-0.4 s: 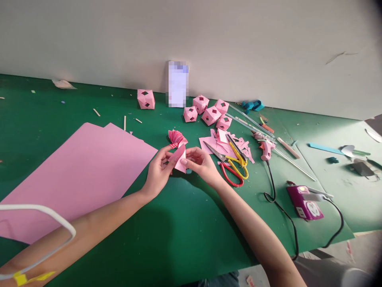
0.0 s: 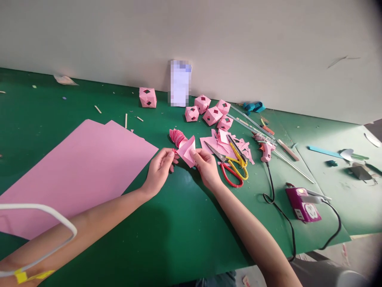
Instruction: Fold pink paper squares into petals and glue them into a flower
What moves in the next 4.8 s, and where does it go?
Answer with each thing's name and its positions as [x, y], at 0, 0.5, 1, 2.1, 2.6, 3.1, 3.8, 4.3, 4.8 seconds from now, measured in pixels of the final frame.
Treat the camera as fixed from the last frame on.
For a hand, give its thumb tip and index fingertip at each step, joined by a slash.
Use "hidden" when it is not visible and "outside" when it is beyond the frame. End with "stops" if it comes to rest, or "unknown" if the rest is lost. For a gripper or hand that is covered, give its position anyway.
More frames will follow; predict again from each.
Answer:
small pink paper square: [187, 151] [189, 156] [191, 157] [192, 157] [192, 157] [192, 158] [188, 160] stops
left hand: [174, 150]/[176, 156] [181, 154]/[179, 159] [182, 157]/[180, 161] [183, 158]/[181, 162] [183, 158]/[181, 162] [183, 159]/[181, 162] [183, 158]/[177, 163] [182, 159]/[178, 164] [186, 160]/[178, 154]
right hand: [190, 150]/[189, 156] [182, 160]/[184, 163] [182, 162]/[184, 159] [181, 163]/[185, 160] [181, 163]/[185, 160] [181, 164]/[185, 160] [184, 161]/[192, 163] [186, 161]/[194, 165] [186, 161]/[194, 165]

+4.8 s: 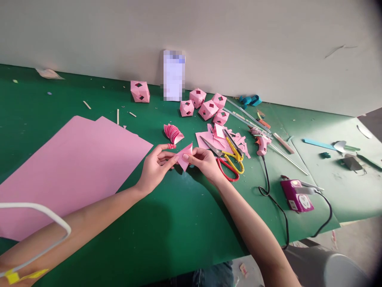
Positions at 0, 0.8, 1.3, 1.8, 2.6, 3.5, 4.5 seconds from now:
right hand: [181, 157]/[190, 161] [180, 157]/[186, 160] [182, 154]/[190, 159] [189, 148]/[190, 153] [195, 143]/[196, 155] [185, 150]/[194, 165] [179, 156]/[191, 166]

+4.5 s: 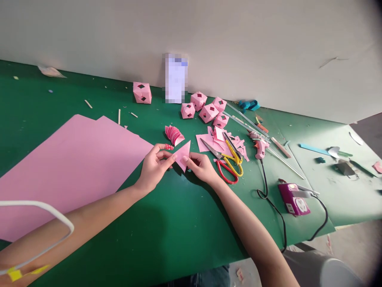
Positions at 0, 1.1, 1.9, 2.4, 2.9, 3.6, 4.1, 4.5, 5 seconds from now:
small pink paper square: [183, 155] [181, 154] [179, 153] [177, 148] [174, 157] [173, 164] [173, 166] [175, 168] [179, 170]
left hand: [179, 155]/[170, 151] [177, 155]/[167, 147] [176, 152]/[165, 146] [176, 152]/[165, 146] [181, 156]/[171, 150] [180, 157]/[172, 146] stops
right hand: [180, 157]/[191, 168] [175, 167]/[183, 173] [178, 171]/[183, 173] [183, 158]/[183, 161] [184, 159]/[186, 163] [179, 164]/[186, 168] [177, 164]/[183, 169] [181, 166]/[182, 168] [188, 166]/[188, 168]

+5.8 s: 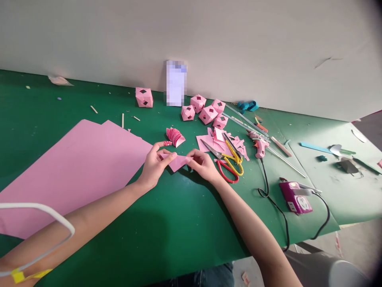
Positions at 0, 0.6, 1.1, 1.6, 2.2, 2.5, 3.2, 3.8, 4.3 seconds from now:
small pink paper square: [177, 162] [185, 166] [184, 170] [184, 174] [184, 175] [183, 176] [182, 176] [188, 166] [196, 156]
left hand: [179, 154]/[169, 144] [183, 161]/[178, 152] [187, 164]/[181, 153] [187, 166]/[178, 150] [187, 167]/[182, 150] [186, 167]/[182, 149] [187, 170]/[182, 149] [184, 165]/[178, 141] [185, 166]/[178, 144]
right hand: [182, 159]/[187, 163] [187, 153]/[190, 158] [181, 159]/[188, 163] [180, 159]/[185, 165] [181, 161]/[189, 165] [180, 160]/[185, 164] [181, 158]/[185, 164] [188, 151]/[192, 158] [202, 140]/[205, 151]

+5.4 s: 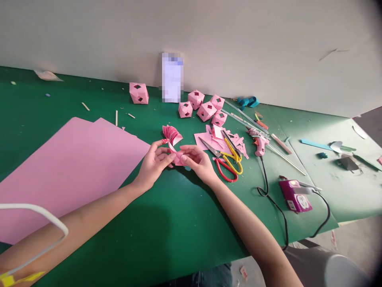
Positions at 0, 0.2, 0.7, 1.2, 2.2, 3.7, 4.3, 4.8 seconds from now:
right hand: [180, 157]/[180, 149] [185, 152]/[185, 154] [187, 149]/[187, 151] [183, 165]/[170, 157] [178, 159]/[183, 149] [184, 154]/[182, 148] [184, 149]/[189, 155] [184, 161]/[180, 154]

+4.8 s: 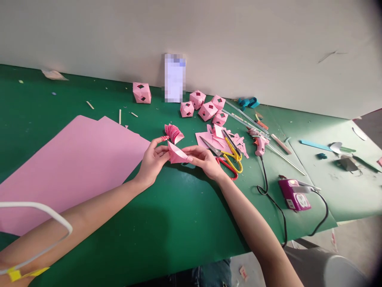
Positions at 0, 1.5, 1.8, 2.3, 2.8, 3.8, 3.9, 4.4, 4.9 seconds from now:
small pink paper square: [177, 154] [180, 158] [183, 155] [181, 152] [181, 160] [181, 159] [182, 159] [185, 154] [182, 154]
left hand: [174, 151]/[167, 140] [180, 153]/[171, 143] [181, 152]/[173, 145] [186, 166]/[172, 141] [180, 156]/[172, 143] [182, 158]/[173, 147] [183, 158]/[174, 147] [182, 159]/[177, 146] [184, 157]/[174, 149]
right hand: [185, 159]/[182, 152] [182, 165]/[189, 159] [183, 158]/[191, 158] [184, 157]/[194, 148] [182, 164]/[184, 150] [182, 165]/[177, 163] [182, 164]/[178, 164] [181, 159]/[191, 151] [183, 156]/[190, 155]

